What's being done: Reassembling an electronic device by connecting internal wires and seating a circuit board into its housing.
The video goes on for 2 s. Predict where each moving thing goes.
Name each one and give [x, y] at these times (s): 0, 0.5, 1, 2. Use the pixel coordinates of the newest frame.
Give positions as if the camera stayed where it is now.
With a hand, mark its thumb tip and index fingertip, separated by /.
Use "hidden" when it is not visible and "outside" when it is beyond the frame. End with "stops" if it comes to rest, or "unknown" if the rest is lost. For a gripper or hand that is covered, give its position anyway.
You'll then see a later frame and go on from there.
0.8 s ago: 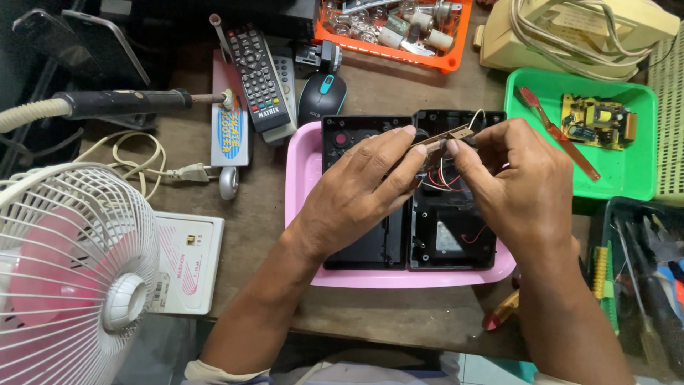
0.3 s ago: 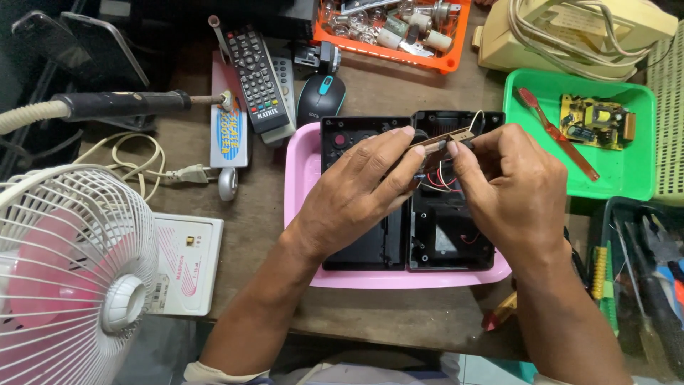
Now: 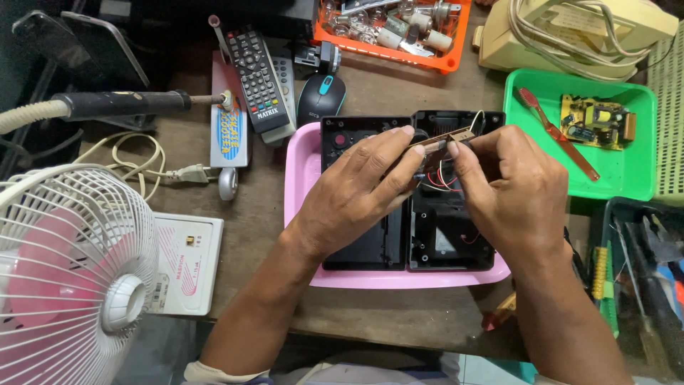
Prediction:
brown circuit board with wires: [430, 145] [430, 145] [430, 147] [415, 177]
left hand: [416, 170]/[421, 149] [416, 172]/[420, 151] [416, 173]/[422, 152] [418, 217]/[413, 147]
right hand: [457, 143]/[474, 156] [467, 147]/[470, 141] [470, 146]/[474, 147] [463, 154]/[464, 124]

